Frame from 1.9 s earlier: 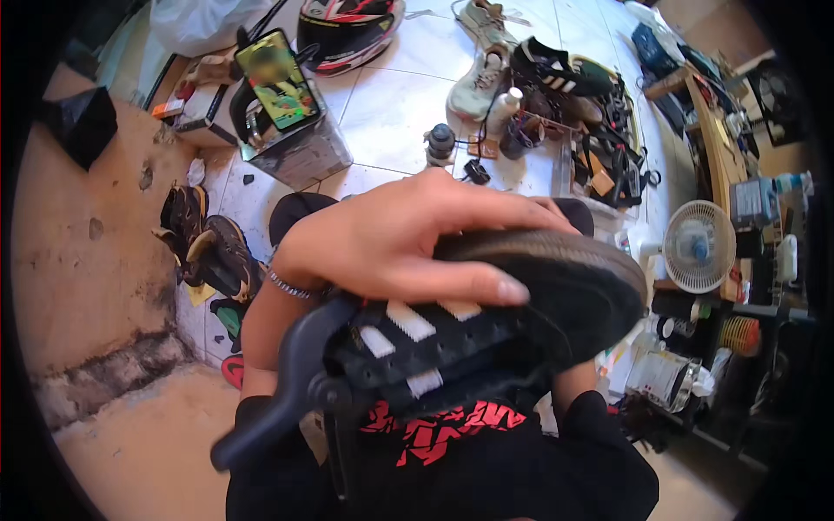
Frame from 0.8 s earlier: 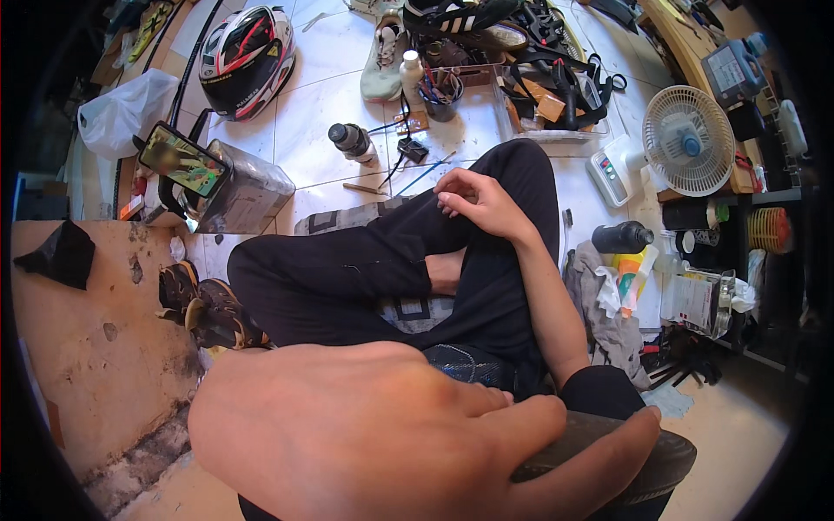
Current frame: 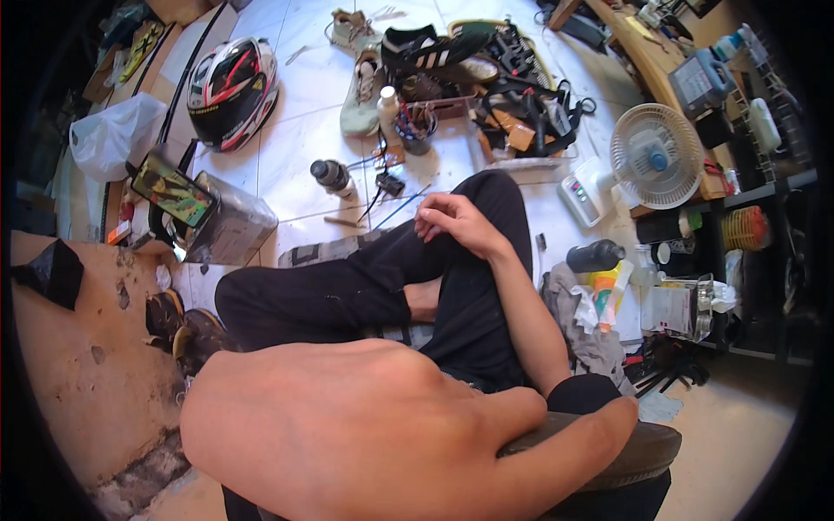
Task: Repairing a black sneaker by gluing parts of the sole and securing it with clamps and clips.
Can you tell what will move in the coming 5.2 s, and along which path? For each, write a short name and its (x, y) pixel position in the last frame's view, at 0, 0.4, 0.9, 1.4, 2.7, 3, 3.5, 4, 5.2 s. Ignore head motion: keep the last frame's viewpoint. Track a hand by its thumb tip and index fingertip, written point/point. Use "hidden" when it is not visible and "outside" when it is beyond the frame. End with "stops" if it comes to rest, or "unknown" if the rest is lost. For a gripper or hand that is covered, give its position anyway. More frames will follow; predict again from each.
black sneaker with spring clamp: (560, 445) outside hidden (398, 448) (372, 338) (372, 335) (369, 336) (371, 336) (394, 371)
left hand: (479, 470)/(599, 450) outside/(663, 518) unknown
right hand: (421, 212)/(418, 220) (464, 228)/(471, 237) (473, 257)/(473, 209) (504, 251)/(486, 216) (463, 396)/(457, 361) (471, 445)/(465, 401) (484, 456)/(470, 422) (483, 440)/(471, 420) (421, 348)/(408, 313)

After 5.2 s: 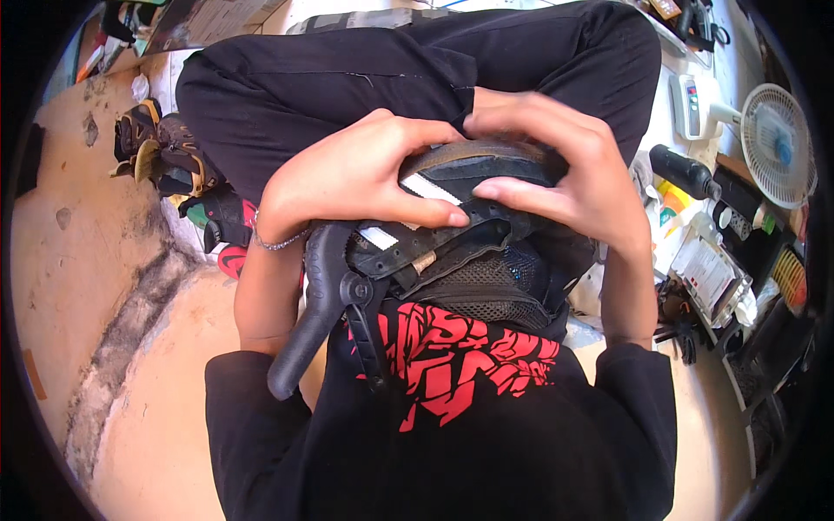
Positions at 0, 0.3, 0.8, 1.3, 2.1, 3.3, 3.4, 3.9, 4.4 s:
black sneaker with spring clamp: (437, 215) (431, 219) (430, 224) (431, 235) (436, 220) (433, 229) (433, 226) (437, 218) (450, 171)
left hand: (455, 229)/(461, 162) (455, 215)/(432, 153) (457, 199)/(435, 163) (452, 194)/(443, 151) (461, 198)/(446, 150) (468, 177)/(446, 153) (468, 175)/(443, 154) (465, 185)/(436, 143) (485, 126)/(455, 118)
right hand: (489, 191)/(486, 128) (489, 194)/(480, 139) (490, 180)/(482, 151) (489, 179)/(478, 156) (496, 188)/(495, 137) (508, 174)/(506, 159) (506, 171)/(503, 156) (489, 165)/(494, 151) (500, 116)/(499, 101)

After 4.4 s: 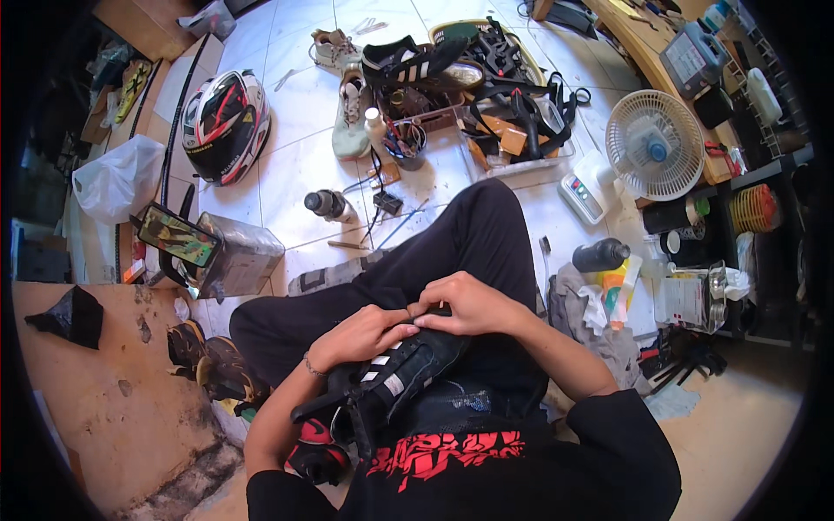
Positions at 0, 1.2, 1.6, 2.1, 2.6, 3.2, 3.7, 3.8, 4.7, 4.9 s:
black sneaker with spring clamp: (407, 365) (413, 347) (412, 351) (414, 350) (411, 352) (414, 351) (415, 352) (418, 351) (417, 357) (421, 376)
black sneaker with white stripes: (413, 63) (420, 18) (477, 47) (439, 42) (439, 42) (439, 42) (439, 42) (439, 42) (439, 42) hidden
black binder clip: hidden hidden hidden hidden hidden (432, 49) (395, 31) (408, 31) (490, 195) (511, 246)
left hand: (417, 331)/(404, 331) (432, 303)/(421, 319) (431, 306)/(419, 323) (433, 307)/(424, 325) (432, 307)/(423, 323) (434, 305)/(425, 320) (435, 306)/(424, 323) (438, 306)/(426, 322) (436, 322)/(419, 325) (442, 340)/(420, 336)
right hand: (422, 322)/(420, 312) (444, 32)/(443, 12) (491, 57)/(504, 30) (425, 88)/(430, 77) (434, 93)/(430, 87) (433, 52)/(430, 49) (396, 31)/(406, 28) (406, 35)/(417, 30) (491, 200)/(487, 185) (515, 255)/(503, 232)

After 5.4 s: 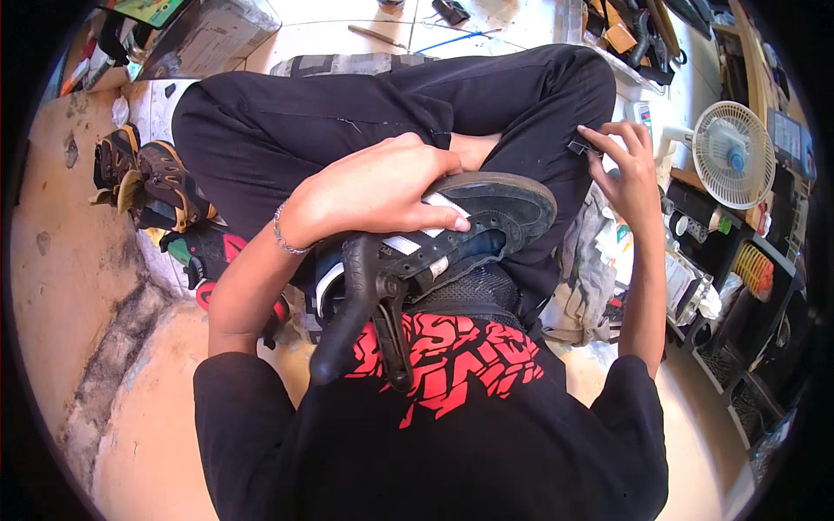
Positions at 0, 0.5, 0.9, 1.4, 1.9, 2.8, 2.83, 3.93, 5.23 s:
black sneaker with spring clamp: (440, 238) (443, 241) (440, 249) (431, 255) (429, 252) (415, 260) (415, 260) (409, 251) (407, 273)
black binder clip: (579, 145) (540, 146) (522, 155) (545, 151) (551, 151) (456, 200) (456, 200) (491, 171) (452, 207)
left hand: (464, 223)/(443, 182) (470, 199)/(439, 190) (465, 205)/(433, 197) (457, 213)/(421, 207) (455, 211)/(427, 201) (435, 222)/(444, 188) (435, 221)/(443, 187) (439, 247)/(430, 198) (438, 229)/(424, 214)
right hand: (600, 149)/(588, 122) (556, 169)/(559, 141) (542, 178)/(524, 141) (543, 165)/(535, 128) (548, 170)/(547, 130) (468, 220)/(471, 195) (467, 219)/(471, 195) (493, 207)/(497, 148) (466, 223)/(476, 205)

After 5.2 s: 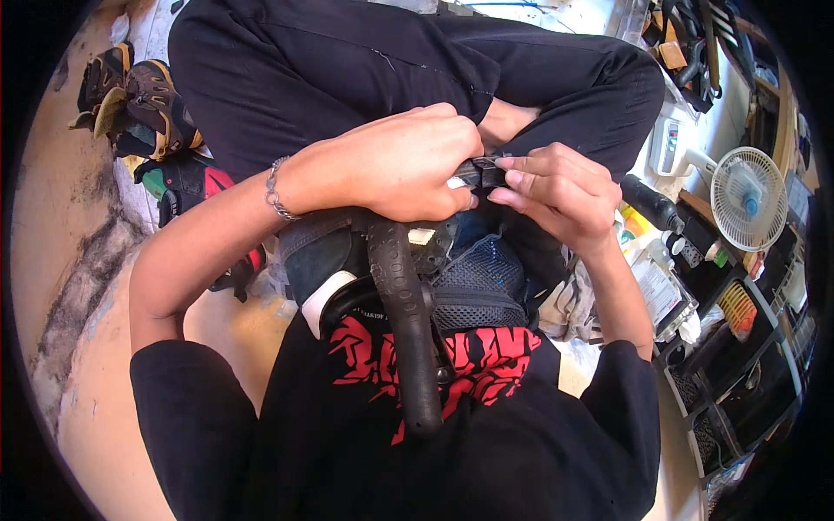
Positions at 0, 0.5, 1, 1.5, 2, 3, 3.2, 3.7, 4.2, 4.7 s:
black sneaker with spring clamp: (417, 237) (421, 238) (417, 238) (419, 240) (419, 240) (415, 239) (414, 233) (396, 212) (403, 229) (396, 232)
black binder clip: (487, 173) (488, 172) (496, 177) (492, 182) (490, 175) (495, 185) (495, 175) (463, 148) (400, 182) (386, 185)
left hand: (462, 194)/(447, 174) (461, 193)/(445, 171) (459, 193)/(445, 167) (458, 206)/(449, 171) (459, 198)/(436, 174) (457, 203)/(453, 154) (456, 194)/(455, 143) (424, 173)/(421, 133) (353, 207)/(388, 149) (344, 214)/(387, 154)
right hand: (497, 195)/(517, 178) (494, 200)/(517, 169) (493, 210)/(516, 166) (495, 211)/(518, 180) (493, 205)/(515, 176) (512, 211)/(525, 173) (511, 193)/(510, 155) (488, 167)/(467, 120) (475, 180)/(489, 133) (474, 184)/(481, 150)

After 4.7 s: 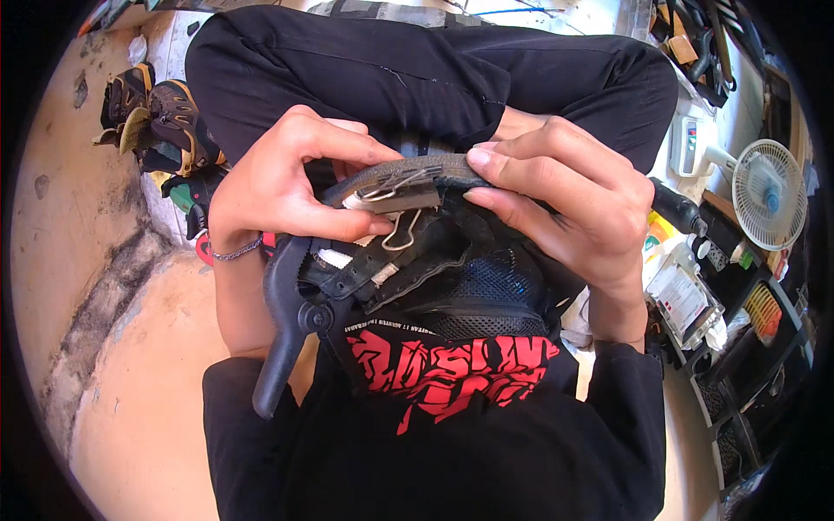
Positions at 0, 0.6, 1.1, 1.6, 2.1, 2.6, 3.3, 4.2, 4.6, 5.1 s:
black sneaker with spring clamp: (410, 245) (412, 218) (409, 224) (410, 237) (418, 194) (397, 167) (405, 154) (409, 157) (410, 156) (394, 156)
black binder clip: (401, 199) (412, 163) (397, 182) (402, 175) (410, 131) (384, 103) (384, 107) (395, 111) (392, 108) (375, 99)
left hand: (361, 229)/(401, 168) (429, 194)/(449, 140) (425, 207)/(450, 149) (426, 210)/(441, 157) (430, 175)/(445, 126) (414, 148)/(430, 107) (416, 138)/(422, 102) (423, 144)/(429, 110) (417, 141)/(424, 108) (405, 132)/(411, 99)
right hand: (486, 196)/(489, 162) (481, 158)/(480, 129) (472, 177)/(457, 145) (456, 179)/(445, 146) (488, 144)/(494, 109) (470, 94)/(473, 83) outside unknown

